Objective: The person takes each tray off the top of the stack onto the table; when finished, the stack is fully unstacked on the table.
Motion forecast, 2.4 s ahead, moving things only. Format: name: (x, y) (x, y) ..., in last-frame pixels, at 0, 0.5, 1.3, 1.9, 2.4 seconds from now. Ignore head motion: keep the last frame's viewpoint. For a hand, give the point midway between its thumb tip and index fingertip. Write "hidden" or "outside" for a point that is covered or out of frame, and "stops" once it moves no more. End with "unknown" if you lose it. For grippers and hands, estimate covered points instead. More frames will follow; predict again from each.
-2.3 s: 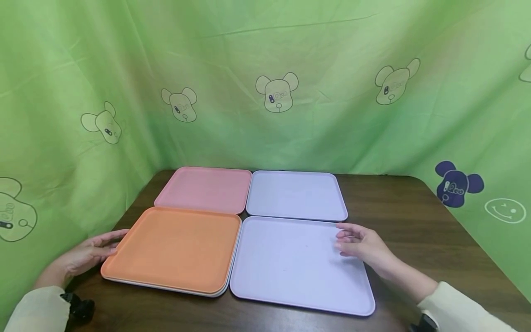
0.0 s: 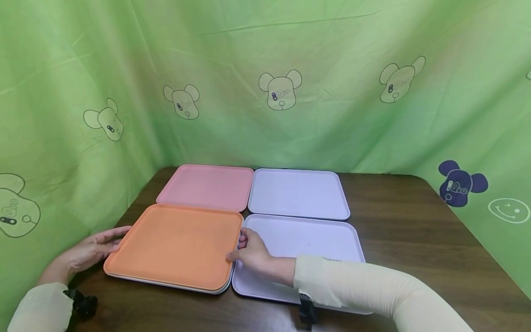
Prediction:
orange tray: (179, 243) (180, 243) (189, 237) (197, 236) (206, 233)
right hand: (244, 246) (248, 242) (259, 226) (266, 224) (273, 219)

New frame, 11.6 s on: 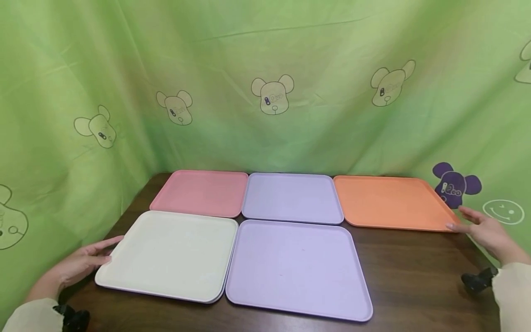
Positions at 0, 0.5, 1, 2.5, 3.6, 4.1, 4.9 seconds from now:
right hand: (467, 213) (425, 196) (352, 204) (240, 255) (243, 245) (247, 241) (241, 252)

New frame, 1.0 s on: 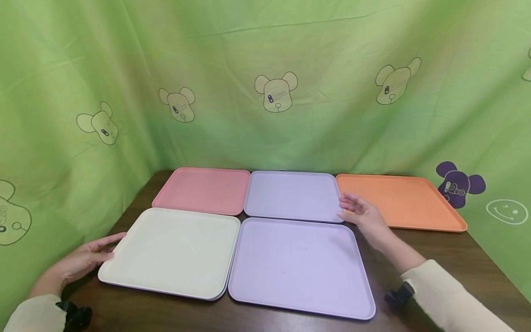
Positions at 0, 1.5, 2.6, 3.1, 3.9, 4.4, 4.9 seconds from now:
white tray: (174, 251) (175, 249) (176, 247) (181, 245) (178, 245) (181, 242) (194, 240)
right hand: (355, 203) (243, 253) (246, 244) (250, 239) (243, 250) (250, 242) (263, 235)

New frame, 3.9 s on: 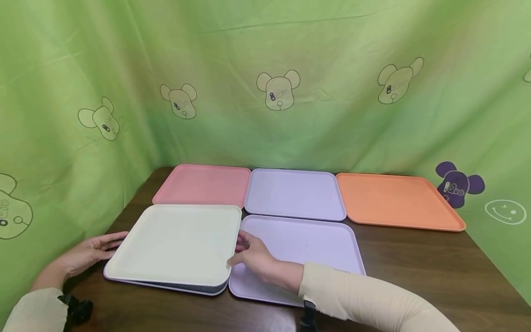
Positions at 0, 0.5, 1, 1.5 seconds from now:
white tray: (179, 243) (182, 240) (195, 237) (217, 234)
right hand: (244, 248) (251, 239) (265, 233) (288, 228)

